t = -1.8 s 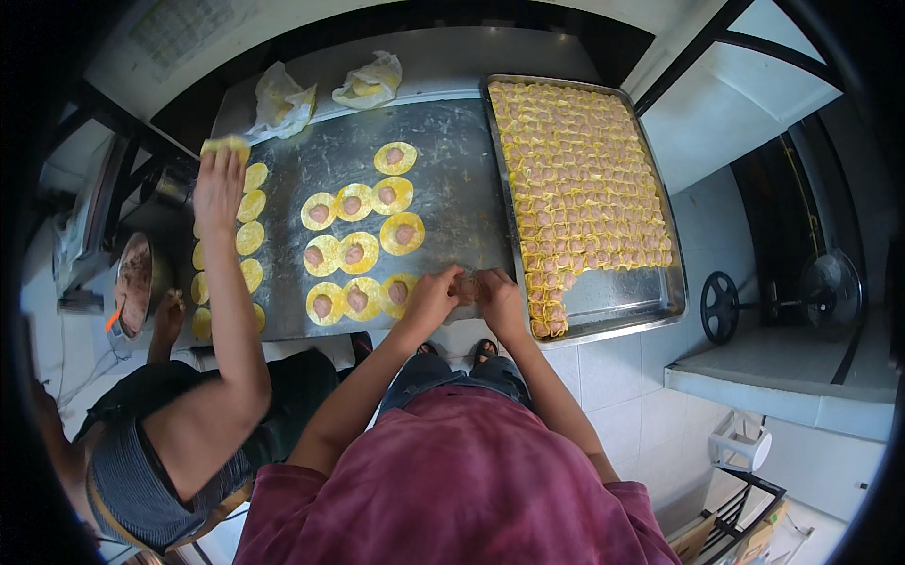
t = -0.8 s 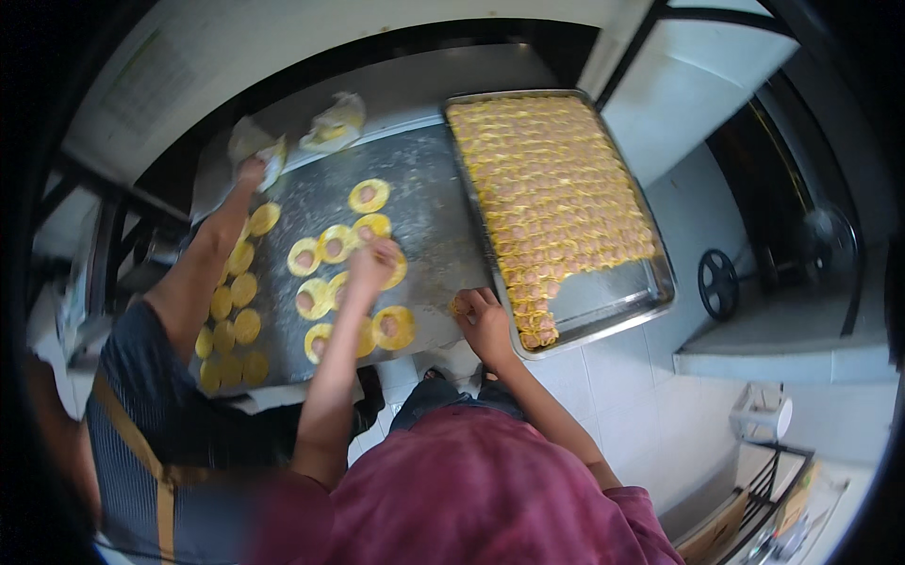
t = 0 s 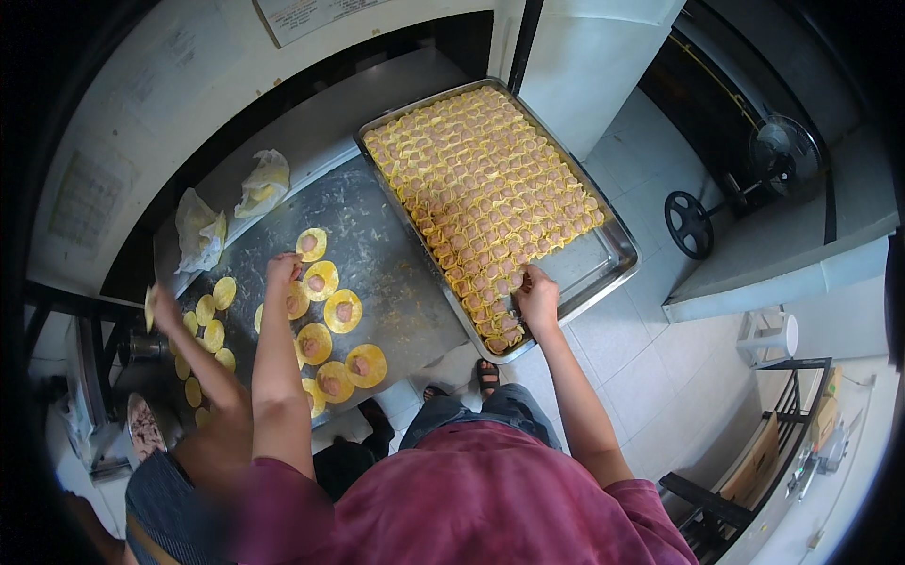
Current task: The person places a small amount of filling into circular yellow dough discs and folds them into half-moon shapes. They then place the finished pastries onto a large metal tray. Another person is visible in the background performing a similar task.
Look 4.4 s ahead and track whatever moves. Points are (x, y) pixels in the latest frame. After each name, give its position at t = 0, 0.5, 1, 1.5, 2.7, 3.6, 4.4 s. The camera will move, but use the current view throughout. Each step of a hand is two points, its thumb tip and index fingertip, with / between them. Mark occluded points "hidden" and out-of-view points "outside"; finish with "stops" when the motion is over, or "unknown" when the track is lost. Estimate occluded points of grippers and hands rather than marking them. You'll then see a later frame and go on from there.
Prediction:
yellow dough disc with filling: (311, 244) (298, 252) (416, 316) (405, 326) (415, 344) stops
left hand: (299, 254)/(296, 255) (278, 258)/(285, 253) (386, 327)/(400, 317) (380, 335)/(386, 327) (408, 357)/(400, 350) (409, 354)/(404, 338) (412, 351)/(405, 336)
right hand: (521, 291)/(526, 274) (514, 294)/(523, 278) (451, 303)/(454, 293) (426, 320)/(420, 314) (432, 339)/(425, 329) stops

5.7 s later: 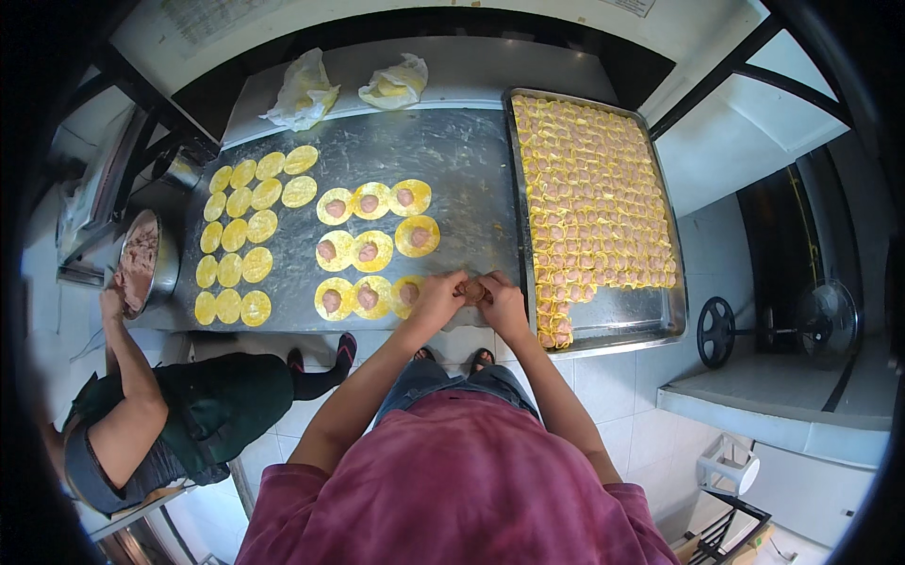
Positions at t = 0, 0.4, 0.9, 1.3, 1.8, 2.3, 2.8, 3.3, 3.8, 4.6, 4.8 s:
yellow dough disc with filling: (472, 291) (473, 293) (610, 312) (592, 293) stops
yellow dough disc with filling: (335, 206) (335, 206) (330, 207) (311, 203) (450, 269) (476, 281) (468, 293) (468, 292) (471, 291) (471, 301) (468, 302)
left hand: (462, 296)/(465, 283) (383, 242)/(381, 237) (321, 217)/(312, 214) (296, 203)/(305, 198) (419, 262)/(437, 258) (447, 270)/(457, 268) (449, 289)/(449, 283) (452, 294)/(454, 282) (460, 304)/(454, 299) (454, 306)/(454, 297) (457, 307)/(458, 288)
right hand: (479, 298)/(478, 278) (480, 305)/(470, 286) (599, 314)/(614, 303) (588, 303)/(599, 287) (594, 298)/(604, 280) (498, 280)/(494, 281) (484, 293)/(482, 290) (480, 301)/(481, 286) (475, 304)/(481, 290) stops

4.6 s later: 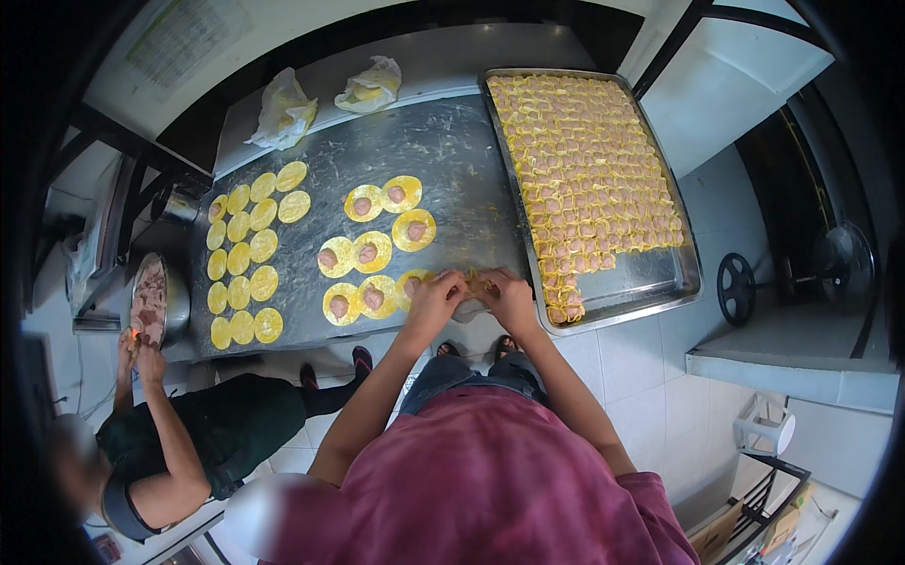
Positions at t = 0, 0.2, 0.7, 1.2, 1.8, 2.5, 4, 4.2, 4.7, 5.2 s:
yellow dough disc with filling: (477, 285) (473, 286) (474, 290) (468, 290) (474, 294) (474, 292) (619, 259) stops
yellow dough disc with filling: (363, 203) (363, 203) (363, 203) (363, 203) (363, 203) (363, 203) (347, 206) (339, 208) (471, 265) (462, 272)
left hand: (462, 293)/(461, 284) (465, 294)/(463, 275) (463, 301)/(459, 289) (461, 299)/(462, 281) (464, 303)/(467, 287) (464, 298)/(467, 284) (334, 206)/(335, 208) (323, 211)/(329, 208) (444, 265)/(451, 256) (446, 268)/(451, 263)
right hand: (484, 294)/(483, 276) (483, 294)/(481, 276) (482, 289)/(479, 279) (483, 296)/(474, 279) (487, 298)/(479, 284) (478, 302)/(478, 280) (610, 268)/(620, 251) (617, 269)/(625, 254) (488, 255)/(482, 258) (478, 282)/(476, 266)

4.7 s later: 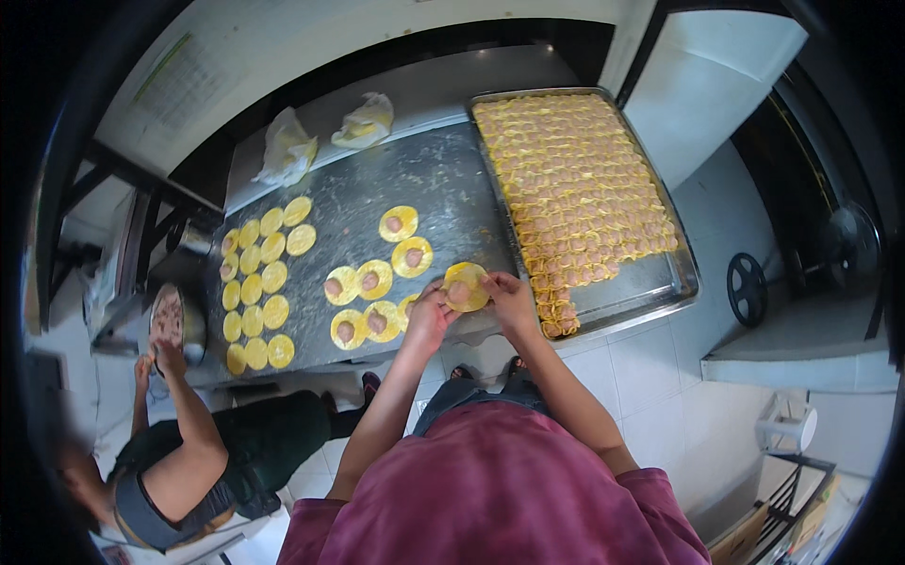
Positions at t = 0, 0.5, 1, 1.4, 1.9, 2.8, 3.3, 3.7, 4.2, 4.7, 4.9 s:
yellow dough disc with filling: (465, 287) (455, 294) (459, 291) (465, 294) (467, 311) (466, 311) (461, 312) (467, 312) (467, 307) (632, 275) (626, 267)
left hand: (441, 288)/(448, 280) (442, 292)/(447, 286) (444, 291)/(448, 286) (456, 300)/(451, 289) (463, 322)/(459, 311) (460, 319)/(461, 303) (459, 318)/(459, 305) (461, 321)/(461, 303) (435, 295)/(439, 284) (387, 239)/(375, 235) (376, 232)/(372, 230)
right hand: (481, 276)/(476, 280) (473, 302)/(470, 288) (470, 306)/(473, 289) (481, 305)/(481, 290) (485, 313)/(477, 298) (482, 312)/(473, 300) (479, 314)/(472, 304) (484, 315)/(478, 296) (474, 318)/(471, 298) (626, 282)/(638, 270) (620, 277)/(627, 264)

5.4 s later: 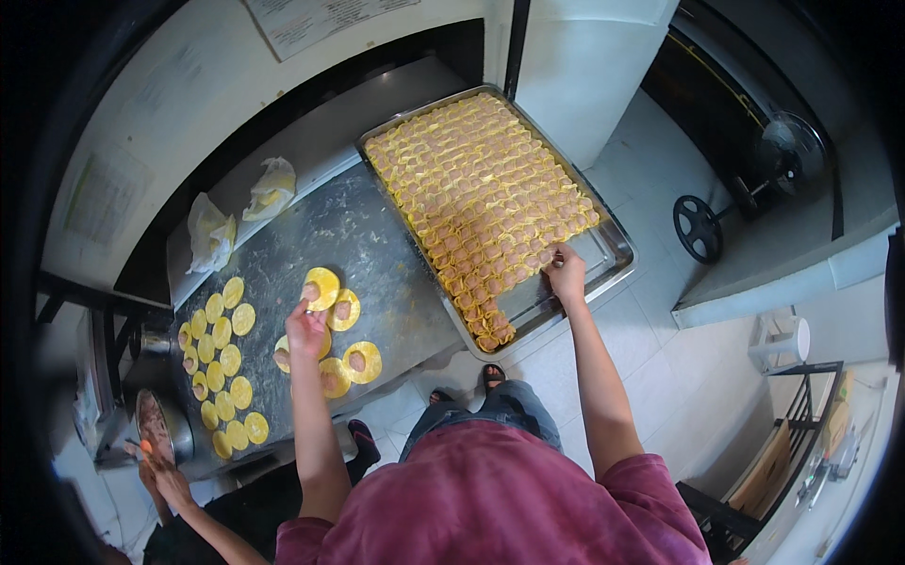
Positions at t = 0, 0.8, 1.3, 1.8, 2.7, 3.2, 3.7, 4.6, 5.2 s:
yellow dough disc with filling: (320, 288) (393, 335) (392, 333) (407, 345) (407, 346) (408, 346) (406, 341) (409, 331) (567, 249)
left hand: (303, 300)/(310, 293) (379, 338)/(385, 328) (390, 334)/(387, 326) (405, 353)/(397, 333) (409, 353)/(402, 337) (409, 353)/(405, 336) (410, 348)/(407, 331) (327, 315)/(322, 307) (321, 315)/(316, 313)
right hand: (548, 265)/(552, 247) (413, 324)/(407, 317) (411, 331)/(408, 315) (428, 339)/(419, 324) (425, 344)/(413, 331) (427, 346)/(413, 331) (431, 337)/(420, 321) (416, 341)/(412, 326) (565, 258)/(566, 241)

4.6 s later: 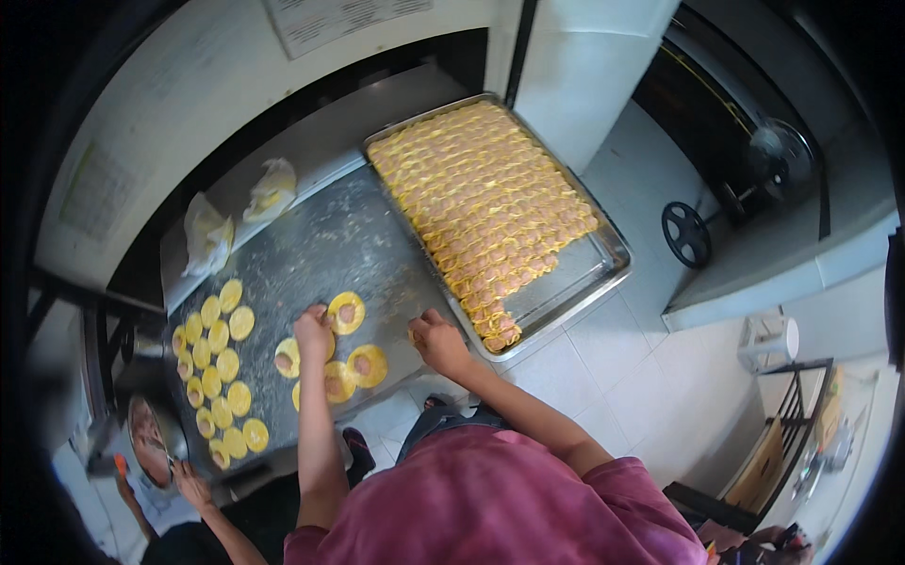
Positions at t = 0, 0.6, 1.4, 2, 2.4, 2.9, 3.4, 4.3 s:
yellow dough disc with filling: (416, 333) (565, 253) hidden hidden hidden hidden hidden hidden
yellow dough disc: (345, 312) (345, 312) (341, 301) (391, 310) (377, 312) (378, 311) (379, 310) (402, 325)
pink ball of meat filling: (346, 314) (346, 314) (346, 314) (374, 303) (393, 295) (386, 306) (387, 305) hidden
left hand: (328, 319)/(323, 311) (321, 319)/(316, 317) (324, 304)/(335, 295) (386, 311)/(376, 307) (367, 319)/(359, 312) (370, 317)/(360, 307) (378, 313)/(374, 303) (399, 333)/(393, 314)
right hand: (420, 344)/(416, 329) (564, 262)/(565, 247) (522, 259)/(524, 236) (415, 317)/(407, 292) (388, 303)/(380, 281) (401, 298)/(399, 287) (394, 306)/(388, 297) (425, 322)/(417, 308)

